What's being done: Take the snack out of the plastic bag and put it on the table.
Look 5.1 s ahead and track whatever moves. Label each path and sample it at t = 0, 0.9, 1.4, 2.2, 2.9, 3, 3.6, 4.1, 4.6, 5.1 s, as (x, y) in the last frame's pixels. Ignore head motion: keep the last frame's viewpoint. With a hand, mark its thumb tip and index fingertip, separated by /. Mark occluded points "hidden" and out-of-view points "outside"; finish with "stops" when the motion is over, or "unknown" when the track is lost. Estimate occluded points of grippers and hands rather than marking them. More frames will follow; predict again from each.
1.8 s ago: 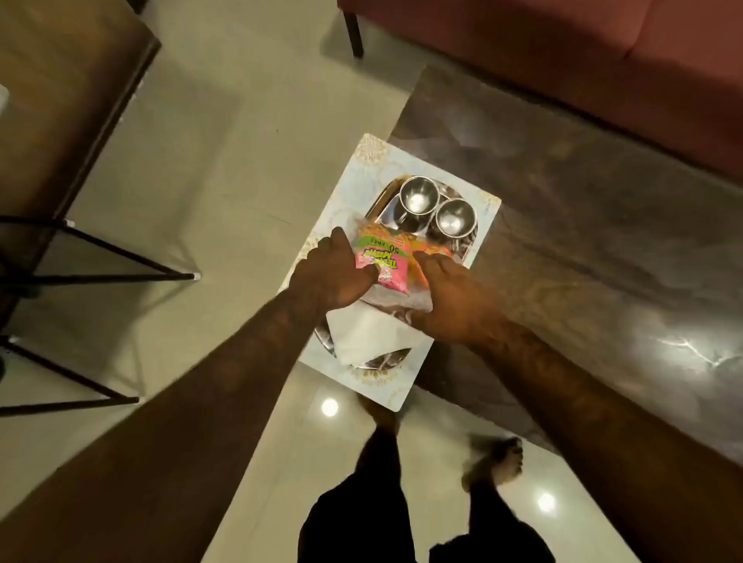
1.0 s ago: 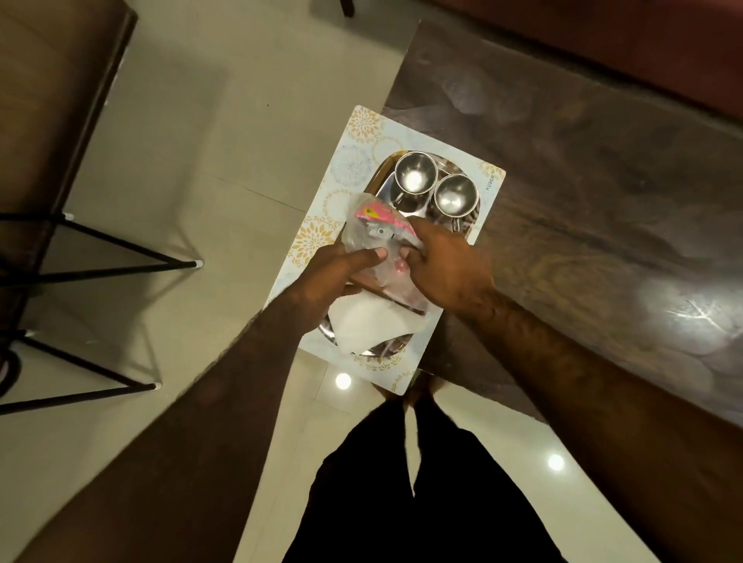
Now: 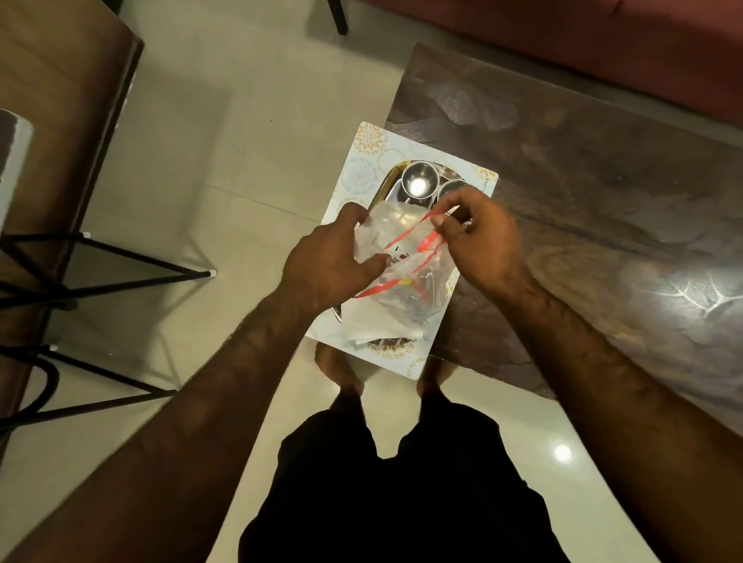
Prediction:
clear plastic zip bag with red seal: (404, 258) (441, 255) (458, 256) (455, 236) (430, 246) (429, 257) (476, 271) (425, 244) (433, 239) (401, 236)
pink Tedhe Medhe snack packet: (409, 250) (429, 249) (447, 257) (411, 234) (438, 238) (446, 228) (423, 264) (577, 231) (514, 272) (485, 268)
left hand: (384, 255)/(364, 222) (381, 260)/(413, 220) (391, 291)/(424, 250) (390, 278)/(417, 185) (389, 248)/(402, 197) (391, 241)/(407, 218) (417, 263)/(420, 241) (391, 253)/(394, 221) (380, 249)/(388, 206) (360, 256)/(365, 209)
right hand: (439, 212)/(435, 209) (414, 292)/(427, 247) (458, 255)/(458, 222) (382, 239)/(400, 210) (452, 268)/(450, 208) (458, 274)/(461, 205) (453, 245)/(451, 240) (585, 230)/(564, 204) (512, 269)/(509, 261) (478, 264)/(485, 260)

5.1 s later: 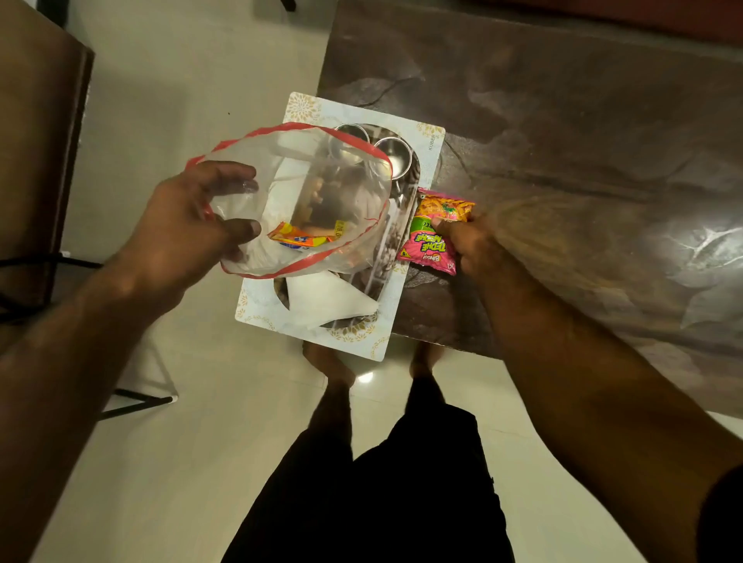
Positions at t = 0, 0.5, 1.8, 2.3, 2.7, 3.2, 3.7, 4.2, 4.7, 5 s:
clear plastic zip bag with red seal: (302, 202) (328, 192) (277, 217) (296, 195) (307, 191) (305, 190) (303, 191) (324, 187) (311, 205) (323, 213)
orange Kurkure snack packet: (306, 236) (302, 239) (317, 235) (488, 126) (473, 271) (419, 283) (435, 292) stops
left hand: (255, 229)/(253, 176) (268, 234)/(265, 165) (229, 238)/(246, 155) (214, 217)/(228, 127) (228, 217)/(232, 127) (234, 219)/(231, 129) (216, 207)/(220, 116) (184, 186)/(196, 92) (328, 195)/(299, 126) (328, 173)/(321, 115)
right hand: (428, 229)/(437, 224) (464, 125)/(466, 85) (316, 245)/(300, 226) (446, 156)/(455, 107) (459, 281)/(467, 271) (392, 284)/(433, 266) (393, 261)/(424, 216) (375, 283)/(416, 212) (307, 213)/(309, 139) (334, 241)/(317, 170)

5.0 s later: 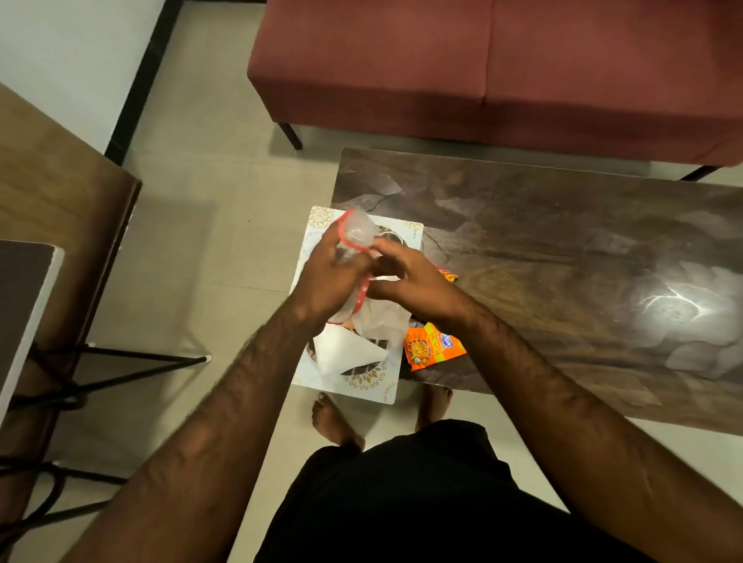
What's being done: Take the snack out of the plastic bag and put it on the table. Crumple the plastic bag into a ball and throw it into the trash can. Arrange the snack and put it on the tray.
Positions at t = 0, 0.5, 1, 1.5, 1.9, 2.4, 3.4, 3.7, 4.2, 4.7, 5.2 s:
clear plastic zip bag with red seal: (365, 273) (385, 257) (432, 272) (473, 314) (560, 416) outside outside outside outside outside hidden
left hand: (368, 251)/(362, 224) (368, 227)/(369, 216) (431, 271)/(421, 243) (467, 272)/(501, 286) (567, 376)/(619, 390) outside outside outside outside outside outside
right hand: (371, 287)/(360, 251) (394, 247)/(409, 209) (423, 256)/(430, 242) (467, 324)/(459, 296) (551, 456)/(575, 375) outside outside outside outside outside outside

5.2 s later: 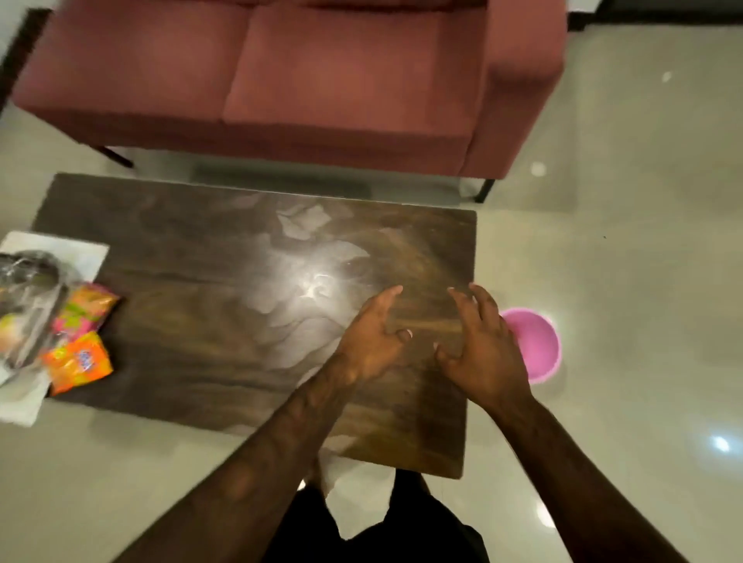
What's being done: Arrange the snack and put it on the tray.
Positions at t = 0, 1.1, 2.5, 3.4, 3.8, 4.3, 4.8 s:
pink Tedhe Medhe snack packet: (84, 311) (84, 311) (84, 311) (86, 306) (80, 309) (17, 320) (6, 321)
orange Kurkure snack packet: (77, 362) (77, 362) (39, 345) outside outside outside outside
left hand: (399, 331)/(391, 284) outside (22, 350)/(1, 353) outside (1, 327)/(1, 314) (2, 333)/(13, 306) outside
right hand: (424, 345)/(441, 285) outside/(1, 342) (51, 310)/(56, 308) (77, 304)/(118, 304) (70, 307)/(101, 301) (12, 323)/(41, 316) (24, 324)/(54, 313)

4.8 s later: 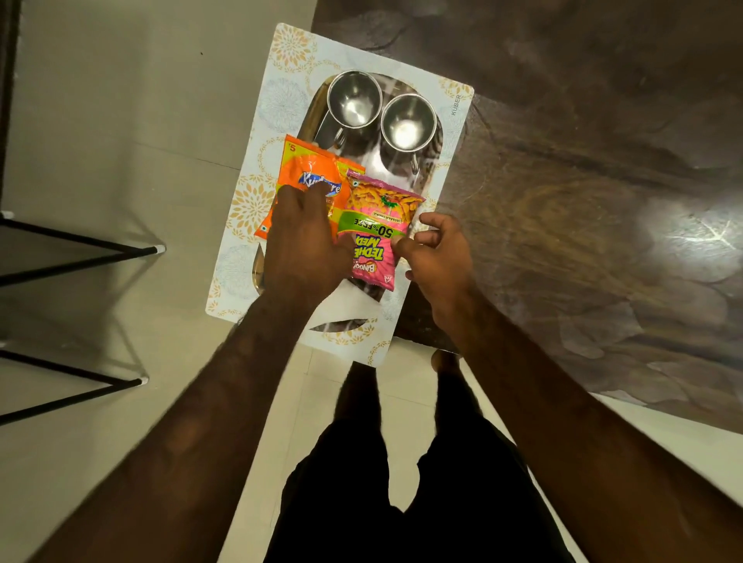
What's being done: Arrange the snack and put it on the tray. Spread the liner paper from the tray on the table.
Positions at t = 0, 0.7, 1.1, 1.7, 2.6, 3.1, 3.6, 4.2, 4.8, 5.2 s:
pink Tedhe Medhe snack packet: (375, 230) (372, 230) (371, 229) (356, 230) (356, 230) (356, 230) (350, 233) (372, 238) (377, 244) (377, 244)
orange Kurkure snack packet: (313, 192) (313, 199) (312, 198) (315, 202) (315, 202) (315, 202) (311, 198) (326, 206) (320, 210) (320, 210)
steel serving tray: (351, 202) (351, 202) (351, 202) (351, 202) (352, 204) (357, 207) (355, 212) (373, 214) stops
white floral liner mat: (338, 195) (338, 195) (338, 195) (343, 198) (340, 194) (336, 195) (267, 200) (189, 196) (121, 178) (32, 107)
left hand: (347, 231)/(318, 188) (297, 198)/(296, 192) (299, 197)/(293, 185) (237, 207)/(235, 195) (259, 202)/(247, 188) (249, 203)/(251, 179) (175, 214)/(182, 185) (62, 191)/(66, 149) outside outside
right hand: (393, 236)/(416, 219) (390, 217)/(405, 208) (390, 218)/(401, 211) (413, 215)/(396, 220) (389, 228)/(395, 217) (403, 237)/(391, 207) (397, 240)/(388, 209) (421, 240)/(407, 230) (428, 205)/(442, 177) (345, 88)/outside

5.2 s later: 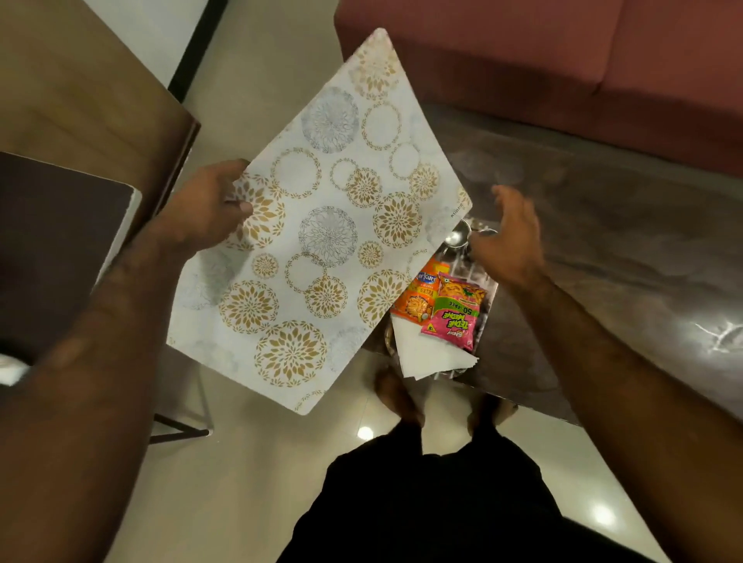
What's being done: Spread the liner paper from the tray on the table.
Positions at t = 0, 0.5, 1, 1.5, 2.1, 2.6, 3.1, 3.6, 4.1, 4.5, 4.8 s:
white floral liner mat: (325, 233) (381, 295) (470, 326) (627, 381) outside outside outside outside outside stops
left hand: (252, 209)/(270, 184) (317, 241)/(336, 228) (318, 287)/(317, 271) (471, 332)/(469, 312) (668, 322)/(660, 304) (701, 282)/(689, 272) (691, 284)/(667, 260) (729, 335)/(730, 273) (723, 337)/(722, 277) (729, 330)/(725, 270) (690, 313)/(678, 276)
right hand: (473, 234)/(496, 188) (520, 219)/(514, 207) (630, 276)/(618, 266) outside outside outside outside outside outside outside outside

